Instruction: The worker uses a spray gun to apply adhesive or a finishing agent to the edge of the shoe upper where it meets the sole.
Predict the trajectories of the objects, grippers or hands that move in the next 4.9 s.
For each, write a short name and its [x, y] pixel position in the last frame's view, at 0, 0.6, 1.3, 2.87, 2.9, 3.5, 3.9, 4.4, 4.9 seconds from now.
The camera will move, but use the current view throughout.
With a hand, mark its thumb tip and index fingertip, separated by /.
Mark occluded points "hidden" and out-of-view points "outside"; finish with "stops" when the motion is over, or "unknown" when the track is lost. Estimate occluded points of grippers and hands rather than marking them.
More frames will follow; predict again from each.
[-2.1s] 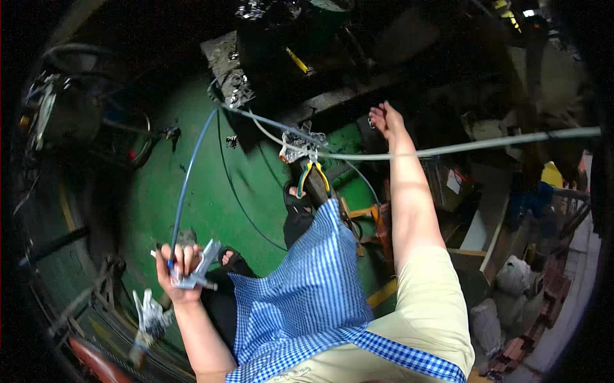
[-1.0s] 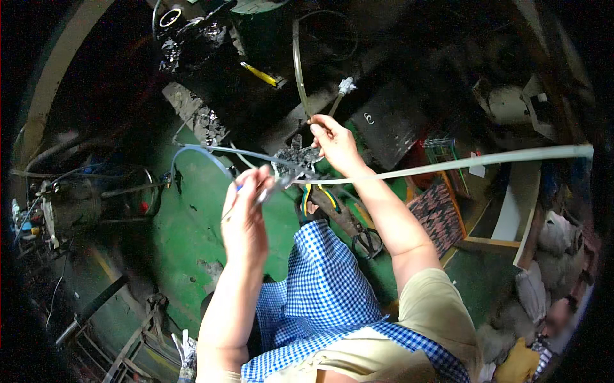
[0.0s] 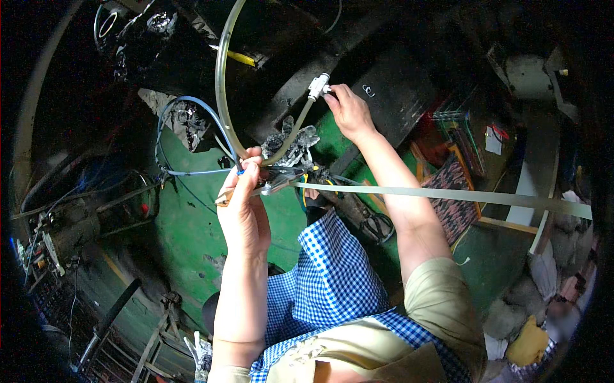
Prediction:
metal spray gun with blue hose: [264, 188] [263, 193] [264, 193] [263, 193] [263, 193] [263, 193] [263, 193] [263, 193] [252, 212]
translucent hose with white valve: [235, 146] [236, 149] [236, 150] [236, 151] [236, 151] [235, 150] [236, 151] [239, 151] [245, 127]
left hand: [250, 168]/[254, 157] [250, 172]/[254, 160] [249, 174]/[254, 160] [249, 174]/[253, 162] [249, 174]/[253, 161] [250, 171]/[252, 156] [249, 175]/[253, 161] [250, 174]/[254, 160] [240, 191]/[236, 173]
right hand: [325, 98]/[330, 90] [324, 98]/[327, 96] [321, 98]/[324, 97] [315, 101]/[319, 99] [315, 101]/[319, 98] [323, 97]/[328, 97] [320, 100]/[323, 99] [320, 102]/[320, 100] [368, 120]/[368, 123]

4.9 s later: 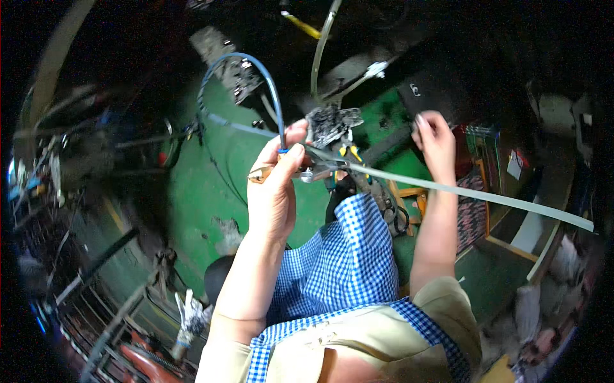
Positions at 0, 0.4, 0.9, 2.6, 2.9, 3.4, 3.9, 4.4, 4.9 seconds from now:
metal spray gun with blue hose: [299, 172] [234, 316] [222, 364] [227, 361] [216, 378] [217, 374] [218, 375] [230, 381] outside
brown leather lace-up shoe: [149, 362] [149, 362] [149, 362] [174, 373] [173, 375] [174, 374] [173, 373] [175, 374] [179, 379]
left hand: [295, 148]/[292, 131] [193, 304]/[211, 274] outside outside outside outside outside stops
right hand: [416, 118]/[415, 121] [302, 286]/[271, 265] [227, 363]/[210, 363] [230, 362]/[215, 360] [219, 381]/[210, 379] [220, 376]/[210, 375] [222, 378]/[213, 377] outside/[228, 381] outside

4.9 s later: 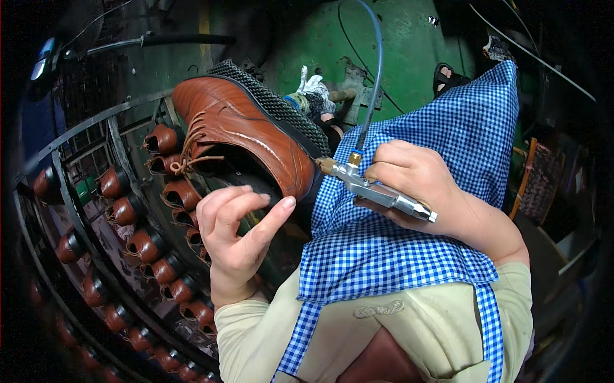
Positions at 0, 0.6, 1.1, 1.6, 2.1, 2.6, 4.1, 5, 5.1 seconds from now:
metal spray gun with blue hose: [374, 191] [393, 174] [362, 89] [316, 86] [317, 135] [328, 151] [421, 183] [403, 78] [394, 69]
brown leather lace-up shoe: [249, 139] [258, 129] [259, 116] [248, 126] [247, 131] [241, 126] [264, 124] [266, 93] [264, 89]
sole-shaped mesh turntable: [273, 105] [273, 89] [306, 89] [280, 93] [272, 86] [277, 90] [256, 81] [330, 99] [325, 93]
left hand: [279, 215]/[291, 202] [303, 156]/[298, 117] [273, 45]/[237, 36] [225, 29]/[193, 40] [211, 31]/[182, 46] [218, 185]/[204, 172] [311, 182]/[330, 138] [315, 68]/[282, 40] [310, 55]/[272, 37]
right hand: [364, 202]/[373, 184] [379, 181]/[390, 168] [338, 101]/[354, 90] [296, 99]/[314, 91] [306, 142]/[314, 129] [317, 160]/[325, 145] [413, 191]/[420, 172] [381, 85]/[396, 82] [370, 77]/[386, 73]

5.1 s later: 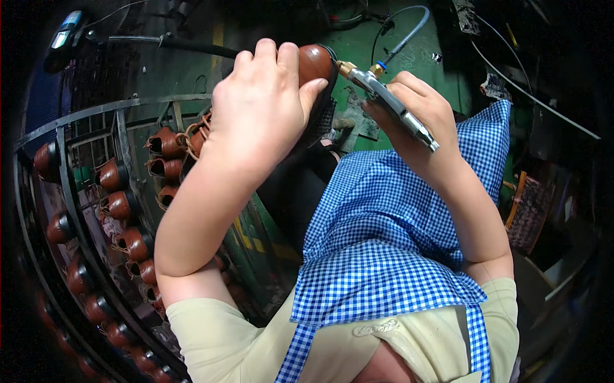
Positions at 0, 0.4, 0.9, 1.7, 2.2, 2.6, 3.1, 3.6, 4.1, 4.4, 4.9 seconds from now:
metal spray gun with blue hose: [389, 102] [339, 85] [323, 100] [322, 149] [321, 179] [346, 165] [394, 80] [389, 40] [394, 17] [403, 13] [411, 30]
brown leather lace-up shoe: [269, 110] [249, 126] [245, 133] [241, 138] [238, 135] [241, 137] [215, 159] [217, 307] [213, 274] [204, 287] [204, 287]
brown leather lace-up shoe: hidden hidden hidden hidden hidden hidden [191, 298] [191, 298] [191, 298] [191, 298] [214, 298]
sole-shaped mesh turntable: [324, 120] [285, 146] [287, 140] [288, 132] [284, 121] [289, 131] [274, 118] stops
left hand: [315, 84]/[283, 62] [279, 48]/[239, 43] [254, 48]/[217, 57] [237, 49]/[205, 64] [225, 49]/[194, 64] [222, 53]/[195, 65] [300, 197]/[276, 191] [256, 309]/[242, 305] [229, 265]/[227, 268] [224, 257]/[210, 261] [233, 303]/[217, 290]
right hand: [366, 109]/[381, 106] [316, 95]/[333, 90] [304, 110]/[321, 106] [306, 160]/[320, 151] [311, 189]/[321, 176] [334, 170]/[342, 156] [386, 88]/[380, 78] [376, 41]/[368, 20] [381, 22]/[374, 7] [395, 20]/[387, 7] [393, 38]/[385, 23]

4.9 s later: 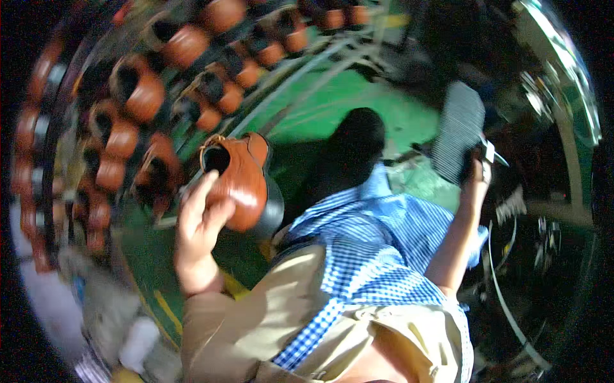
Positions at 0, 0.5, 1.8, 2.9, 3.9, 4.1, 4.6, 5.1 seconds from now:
metal spray gun with blue hose: [485, 161] [455, 170] [451, 205] [444, 233] [467, 229] [480, 211] [480, 172] [457, 177]
brown leather lace-up shoe: [240, 182] [473, 140] [458, 133] [470, 155] [498, 178] [494, 165] [452, 140] [434, 134]
sole-shaped mesh turntable: [458, 131] [458, 131] [462, 143] [464, 162] [498, 174] [485, 186] [455, 165] [451, 152]
left hand: [232, 203]/[220, 175] [421, 194]/[421, 180] [385, 187]/[411, 196] [407, 195]/[431, 200] [475, 178]/[500, 166] [489, 158]/[505, 139] [490, 109]/[483, 80] [480, 94]/[461, 58]
right hand: [475, 154]/[477, 143] [440, 167]/[446, 161] [440, 206]/[452, 200] [435, 233]/[446, 230] [459, 224]/[470, 222] [472, 202]/[479, 205] [476, 161]/[478, 166] [449, 171]/[456, 175]

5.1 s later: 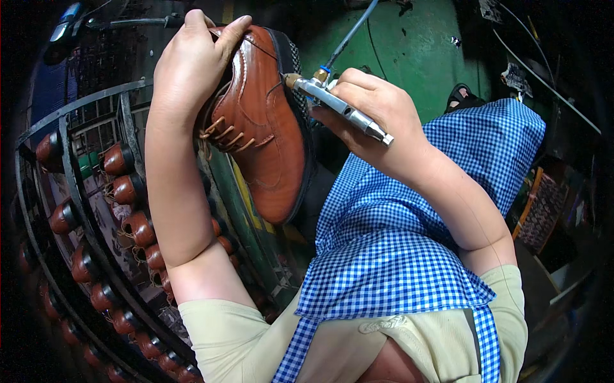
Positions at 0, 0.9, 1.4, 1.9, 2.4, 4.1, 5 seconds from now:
metal spray gun with blue hose: [339, 107] [349, 132] [377, 158] [405, 191] [432, 186] [333, 84] [328, 154]
brown leather lace-up shoe: [261, 123] [261, 123] [267, 127] [276, 127] [288, 120] [251, 116] [252, 120]
sole-shaped mesh turntable: [301, 101] [294, 82] [293, 82] [303, 92] hidden [297, 131] [298, 101]
left hand: [247, 22]/[205, 34] [259, 215]/[254, 191] [272, 211]/[285, 189] [297, 203]/[323, 165] [325, 170]/[331, 115] [269, 25]/[229, 32] [250, 23]/[212, 37]
right hand: [319, 119]/[333, 109] [332, 145]/[342, 132] [359, 168]/[368, 152] [391, 204]/[401, 185] [416, 196]/[426, 176] [314, 93]/[329, 89] [316, 159]/[323, 148]

